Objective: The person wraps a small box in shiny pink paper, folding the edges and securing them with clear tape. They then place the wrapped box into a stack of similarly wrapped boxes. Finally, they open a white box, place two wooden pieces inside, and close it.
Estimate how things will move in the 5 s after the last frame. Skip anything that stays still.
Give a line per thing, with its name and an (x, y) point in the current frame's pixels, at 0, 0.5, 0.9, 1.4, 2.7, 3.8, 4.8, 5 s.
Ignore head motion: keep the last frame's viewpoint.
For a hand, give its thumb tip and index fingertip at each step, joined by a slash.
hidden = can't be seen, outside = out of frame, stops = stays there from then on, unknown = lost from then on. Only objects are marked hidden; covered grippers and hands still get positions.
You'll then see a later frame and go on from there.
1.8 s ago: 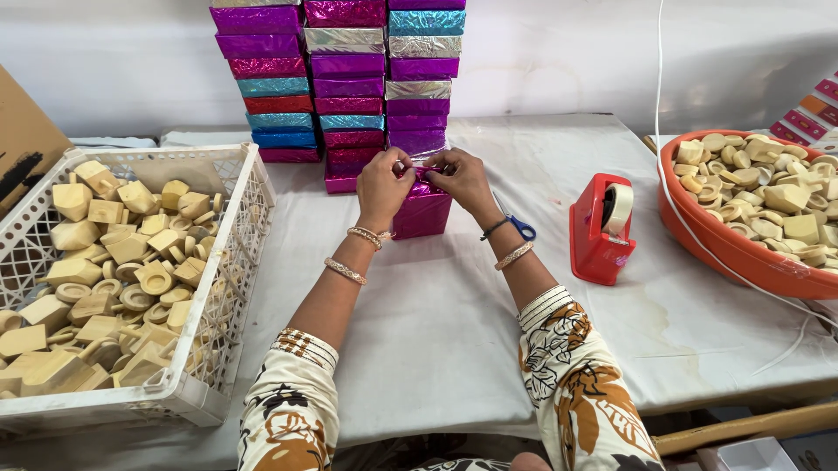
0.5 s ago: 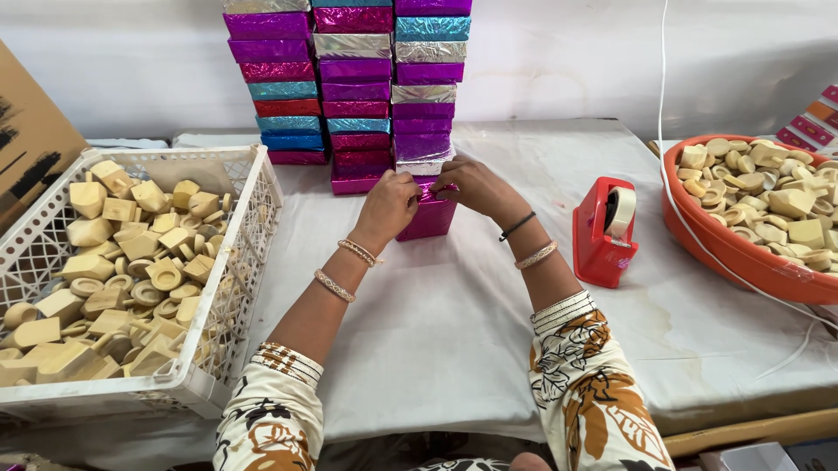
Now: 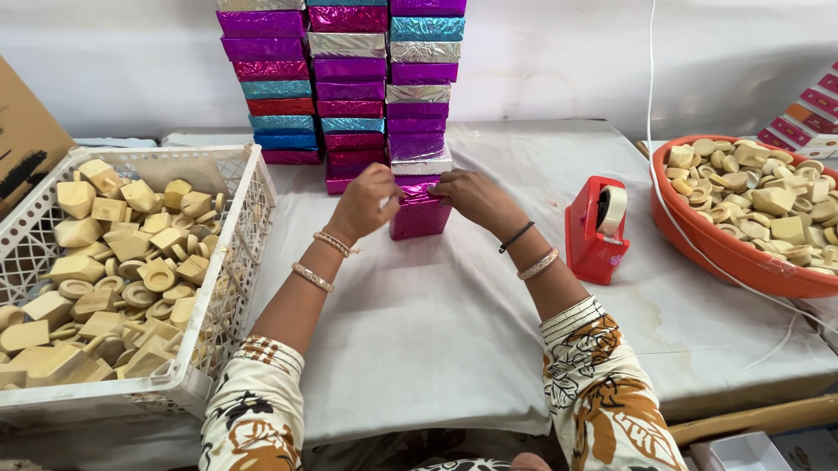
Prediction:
piece of clear tape: hidden hidden hidden hidden (629, 248) (629, 262) (453, 176) (428, 176)
left hand: (395, 200)/(401, 194) (404, 207)/(417, 183) stops
right hand: (440, 201)/(430, 191) (434, 194)/(428, 185) (433, 192)/(439, 170) (583, 202)/(588, 200) (638, 247)/(639, 246) (631, 263)/(635, 263) (457, 183)/(462, 182) (431, 174)/(437, 176)

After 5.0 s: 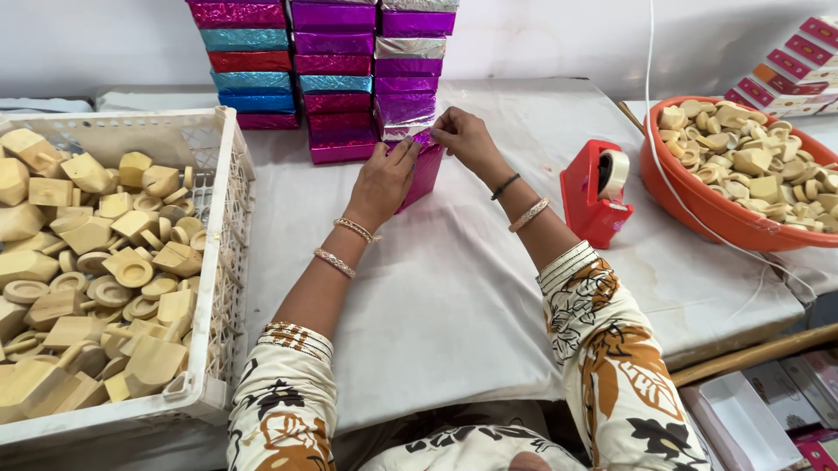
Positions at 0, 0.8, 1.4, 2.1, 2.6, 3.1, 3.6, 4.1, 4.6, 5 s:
piece of clear tape: hidden hidden hidden hidden (609, 190) (623, 186) (613, 205) (589, 227) (454, 136) (406, 141)
left hand: (411, 169)/(416, 141) (411, 172)/(415, 144) (405, 170)/(403, 148) (406, 165)/(403, 146) (407, 165)/(403, 147) (407, 165)/(403, 146) (408, 165)/(404, 146) (409, 165)/(405, 147) (408, 170)/(402, 152) (408, 170)/(400, 153)
right hand: (432, 131)/(437, 132) (422, 140)/(434, 120) (425, 133)/(431, 127) (614, 184)/(623, 184) (613, 193)/(617, 201) (624, 187)/(626, 188) (617, 208)/(621, 210) (591, 226)/(594, 225) (456, 148)/(458, 146) (410, 143)/(415, 141)

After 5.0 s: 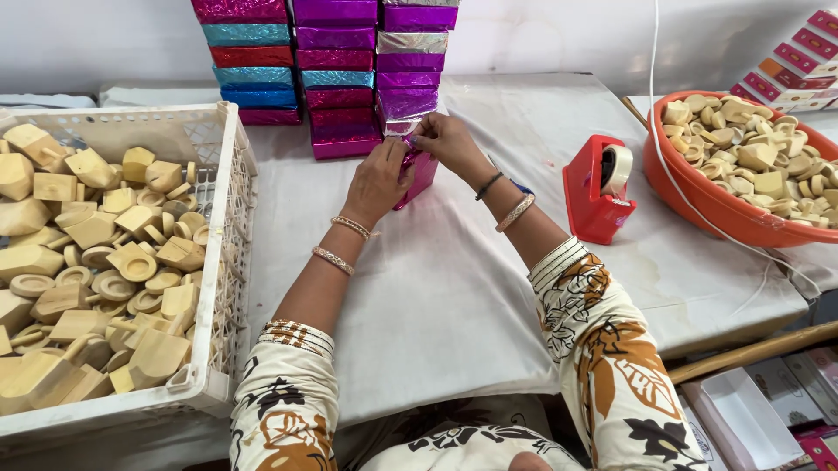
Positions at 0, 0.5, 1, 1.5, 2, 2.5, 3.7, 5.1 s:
shiny pink wrapped box: (419, 170) (418, 168) (422, 145) (436, 168) (435, 167) (435, 167) (439, 151) (421, 78)
left hand: (411, 166)/(404, 149) (410, 167)/(406, 137) (417, 162)/(414, 138) (417, 153)/(399, 134) (406, 154)/(402, 138) (412, 161)/(399, 141) (405, 156)/(387, 142) (419, 86)/(364, 63)
right hand: (414, 139)/(419, 137) (410, 144)/(422, 116) (437, 111)/(445, 109) (465, 139)/(452, 151) (475, 138)/(451, 139) (480, 133)/(459, 137) (485, 140)/(450, 148) (466, 146)/(460, 154)

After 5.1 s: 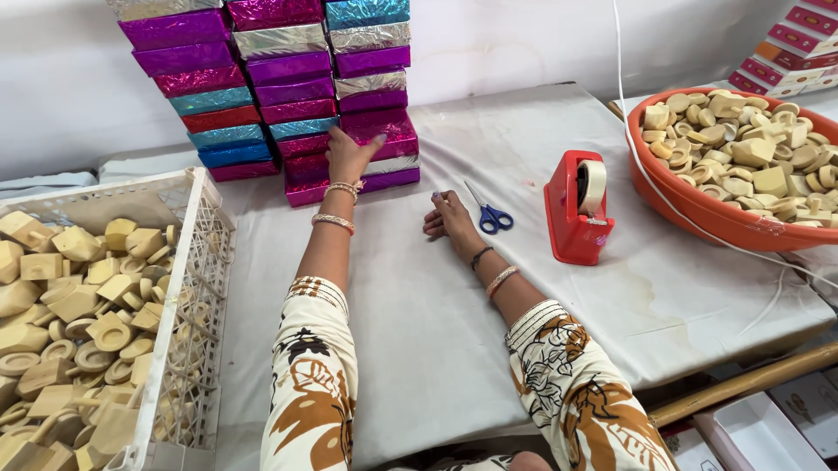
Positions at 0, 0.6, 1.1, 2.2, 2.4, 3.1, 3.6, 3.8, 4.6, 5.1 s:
white box base: hidden hidden hidden hidden hidden hidden hidden outside (385, 258) (384, 239)
printed cardboard box lid: hidden hidden hidden hidden hidden hidden outside outside (386, 243) (392, 222)
left hand: (384, 138)/(329, 124) (386, 168)/(349, 136) (453, 292)/(443, 259) (456, 302)/(446, 272) (455, 297)/(446, 269) (448, 291)/(438, 265) (452, 289)/(444, 264) (449, 288)/(439, 268) (373, 219)/(382, 213) (370, 212)/(379, 210)
right hand: (435, 194)/(433, 200) (490, 203)/(482, 197) (551, 187)/(554, 185) outside outside outside outside outside (416, 273)/(407, 224) (409, 240)/(407, 201)

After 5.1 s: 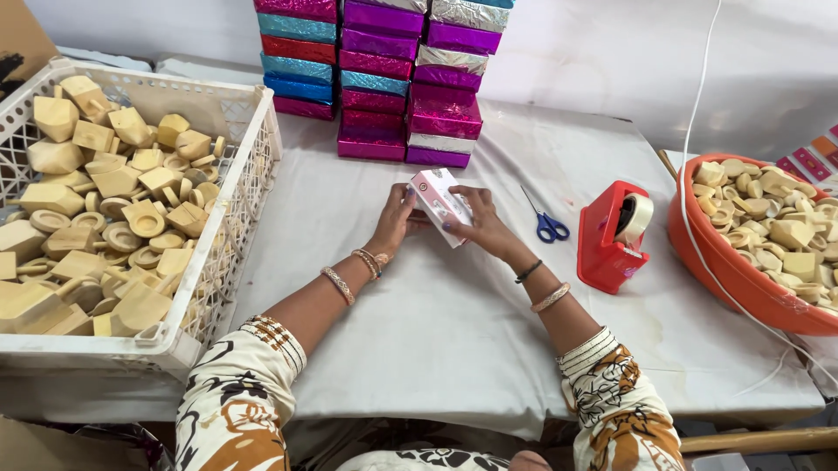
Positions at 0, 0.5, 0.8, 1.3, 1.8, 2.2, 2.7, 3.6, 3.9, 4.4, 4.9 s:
white box base: (432, 216) (437, 218) (439, 219) (423, 230) (425, 231) (434, 228) stops
printed cardboard box lid: (443, 203) (446, 202) (448, 202) (490, 213) (500, 235) (495, 237) (495, 237) (495, 237) (494, 242) (484, 229) (484, 229)
wooden spinning top: hidden hidden hidden hidden hidden hidden hidden hidden (51, 161) (54, 117) (411, 187)
left hand: (411, 189)/(418, 191) (411, 195)/(412, 184) (409, 193)/(406, 195) (391, 195)/(401, 194) (397, 195)/(400, 186) (423, 186)/(417, 177) (308, 89)/(304, 84) (118, 210)/(123, 182) (106, 200)/(119, 184) (98, 176)/(86, 131) (401, 200)/(416, 177)
right hand: (443, 226)/(449, 190) (443, 227)/(449, 189) (443, 228)/(452, 187) (521, 196)/(498, 200) (515, 231)/(525, 233) (524, 216)/(517, 204) (532, 194)/(526, 191) (500, 187)/(500, 191) (486, 217)/(486, 209) (485, 205)/(485, 199) (476, 186)/(478, 186)

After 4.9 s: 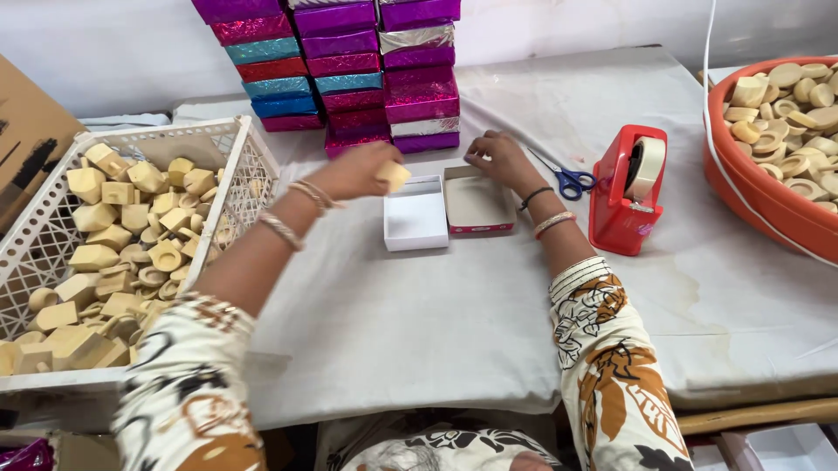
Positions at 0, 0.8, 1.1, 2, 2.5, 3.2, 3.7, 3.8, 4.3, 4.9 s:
wooden spinning top: (393, 175) (427, 189) (419, 187) stops
wooden spinning top: hidden hidden hidden (186, 217) (197, 175) (327, 198) (415, 213) (411, 216) stops
left hand: (387, 190)/(398, 164) (415, 191)/(432, 176) (398, 168)/(408, 152) (195, 243)/(198, 224) (201, 193)/(183, 161) (428, 196)/(416, 188) (405, 222)/(422, 206) (414, 214)/(420, 201) (417, 230)/(428, 211) (408, 204)/(410, 186)
right hand: (468, 157)/(472, 156) (447, 172)/(450, 167) (448, 163)/(456, 160) (490, 146)/(493, 150) (481, 154)/(486, 157) (443, 176)/(445, 170) (442, 173)/(447, 172) (442, 173)/(448, 172) (443, 170)/(449, 169) (446, 163)/(452, 167)

